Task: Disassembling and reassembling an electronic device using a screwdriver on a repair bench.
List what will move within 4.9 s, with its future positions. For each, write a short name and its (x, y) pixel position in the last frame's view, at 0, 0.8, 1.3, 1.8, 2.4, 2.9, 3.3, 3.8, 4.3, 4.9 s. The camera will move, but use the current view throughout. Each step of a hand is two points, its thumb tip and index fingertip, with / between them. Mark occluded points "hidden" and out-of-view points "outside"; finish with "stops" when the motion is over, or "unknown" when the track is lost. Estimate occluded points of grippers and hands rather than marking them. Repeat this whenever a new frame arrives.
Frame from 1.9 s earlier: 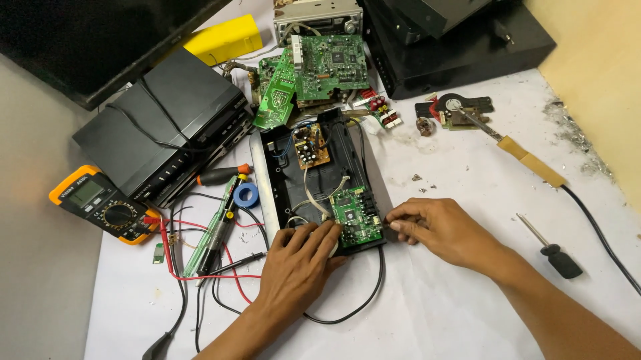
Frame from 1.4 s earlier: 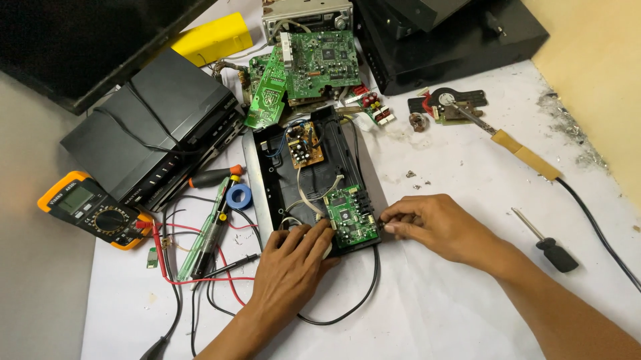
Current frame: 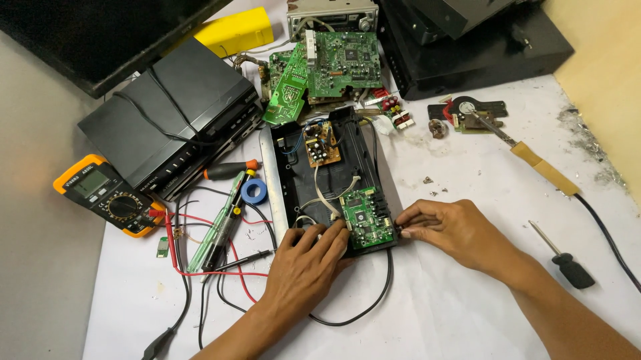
right hand: (405, 237)/(398, 226) (407, 225)/(400, 235) (414, 241)/(399, 229) (419, 234)/(400, 222) (418, 235)/(400, 224) (419, 238)/(398, 226) (416, 242)/(399, 232) (423, 235)/(401, 222) (416, 240)/(396, 224) (417, 235)/(398, 221)

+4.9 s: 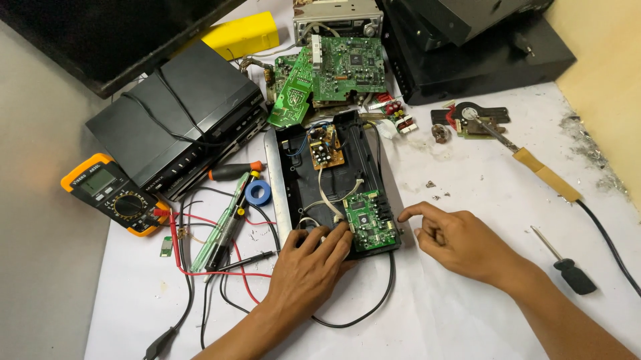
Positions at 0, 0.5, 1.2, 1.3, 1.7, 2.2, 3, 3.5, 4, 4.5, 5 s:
right hand: (419, 238)/(401, 224) (416, 240)/(401, 229) (414, 243)/(407, 237) (420, 240)/(403, 227) (416, 238)/(400, 226) (415, 242)/(403, 231) (407, 240)/(402, 230) (407, 240)/(401, 230) (408, 244)/(400, 221) (407, 241)/(400, 225) (408, 242)/(401, 228)

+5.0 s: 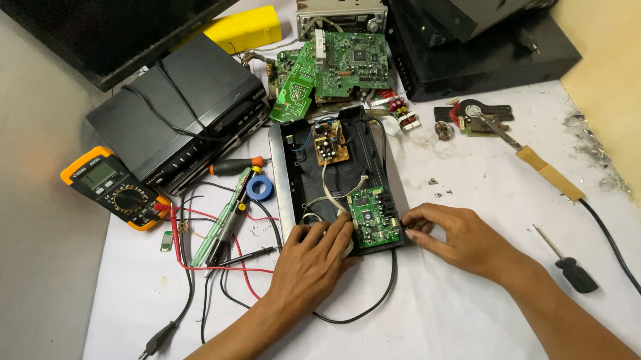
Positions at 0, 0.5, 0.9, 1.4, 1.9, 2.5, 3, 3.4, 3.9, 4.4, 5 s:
black metal cover with stickers: (477, 11) (477, 11) (477, 11) (477, 11) (477, 11) (477, 11) (477, 11) (477, 11) (490, 3) (468, 11) (294, 145)
left hand: (357, 253)/(351, 222) (356, 254)/(350, 222) (359, 254)/(350, 223) (357, 254)/(351, 223) (359, 253)/(351, 222) (358, 254)/(351, 223) (355, 253)/(351, 224) (352, 251)/(351, 224) (356, 252)/(351, 227) (344, 256)/(338, 239) (279, 201)/(255, 152)
right hand: (410, 239)/(403, 224) (410, 239)/(402, 220) (410, 239)/(404, 225) (408, 233)/(402, 221) (448, 190)/(439, 181) (416, 230)/(409, 216) (409, 237)/(403, 221) (409, 237)/(401, 221) (465, 32)/outside (506, 25)/(493, 26) (395, 206)/(393, 219)

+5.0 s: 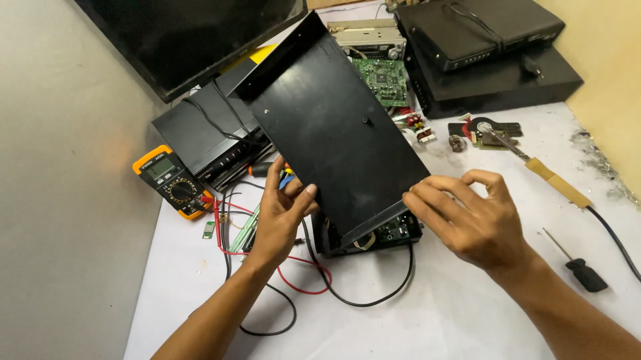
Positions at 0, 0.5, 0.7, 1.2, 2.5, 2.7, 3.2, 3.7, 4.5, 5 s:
black set-top box chassis with circuit boards: (367, 236) (367, 236) (367, 236) (367, 236) (367, 236) (367, 236) (312, 192) (356, 190) stops
black metal cover with stickers: (334, 132) (340, 143) (342, 146) (351, 137) (368, 205) (403, 168) (377, 178) (362, 178) (357, 183) (358, 184)
left hand: (313, 187)/(293, 149) (321, 192)/(295, 152) (320, 190)/(293, 158) (319, 187)/(298, 153) (311, 180)/(318, 173) (305, 186)/(296, 157) (322, 192)/(312, 164) (345, 216)/(334, 179) (340, 214)/(337, 179) (345, 216)/(312, 170)
right hand: (412, 187)/(410, 198) (420, 199)/(420, 189) (451, 185)/(443, 159) (431, 197)/(427, 180) (417, 218)/(405, 186) (444, 177)/(437, 146) (421, 171)/(417, 151) (403, 177)/(405, 148) (392, 183)/(400, 155) (389, 184)/(403, 165)

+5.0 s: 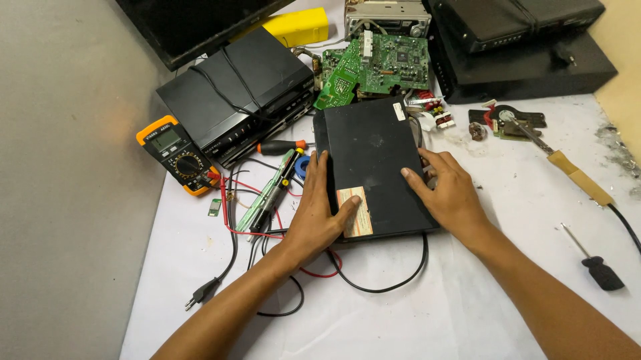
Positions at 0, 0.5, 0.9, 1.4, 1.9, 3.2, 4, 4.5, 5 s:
black set-top box chassis with circuit boards: (373, 174) (371, 166) (373, 165) (377, 162) (380, 165) (378, 162) (377, 161) (367, 158) (362, 152)
black metal cover with stickers: (379, 167) (377, 157) (380, 159) (382, 156) (373, 159) (372, 155) (372, 154) (364, 152) (360, 146)
left hand: (359, 201)/(326, 151) (357, 198)/(339, 144) (353, 194)/(316, 133) (353, 183)/(312, 135) (339, 186)/(323, 156) (333, 188)/(320, 153) (334, 185)/(321, 149) (333, 181)/(311, 140) (331, 178)/(299, 131)
right hand: (405, 170)/(419, 151) (413, 168)/(428, 142) (413, 176)/(430, 148) (426, 166)/(433, 134) (427, 173)/(427, 135) (425, 177)/(424, 169) (427, 175)/(427, 170) (460, 168)/(446, 164) (422, 215)/(420, 200)

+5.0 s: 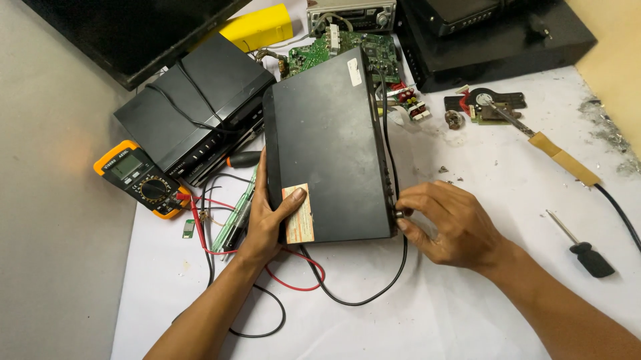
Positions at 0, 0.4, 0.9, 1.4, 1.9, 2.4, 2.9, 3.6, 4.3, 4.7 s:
black set-top box chassis with circuit boards: (329, 160) (331, 162) (332, 163) (328, 162) (333, 163) (334, 170) (342, 182) (343, 166) (348, 181) (351, 182)
black metal cover with stickers: (329, 152) (332, 155) (334, 156) (330, 152) (336, 156) (339, 163) (358, 148) (423, 99) (424, 3) (436, 16)
left hand: (299, 190)/(263, 142) (306, 193)/(265, 141) (305, 192)/(264, 141) (303, 190)/(259, 141) (311, 192)/(266, 141) (292, 177)/(276, 147) (293, 180)/(280, 148) (292, 181)/(279, 149) (309, 199)/(287, 162) (318, 210)/(308, 174)
right hand: (397, 221)/(394, 204) (399, 218)/(400, 211) (403, 216)/(406, 223) (401, 215)/(419, 221) (404, 212)/(411, 215) (375, 234)/(352, 207) (396, 214)/(387, 182) (457, 171)/(484, 127) (439, 26)/outside (467, 54)/(443, 41)

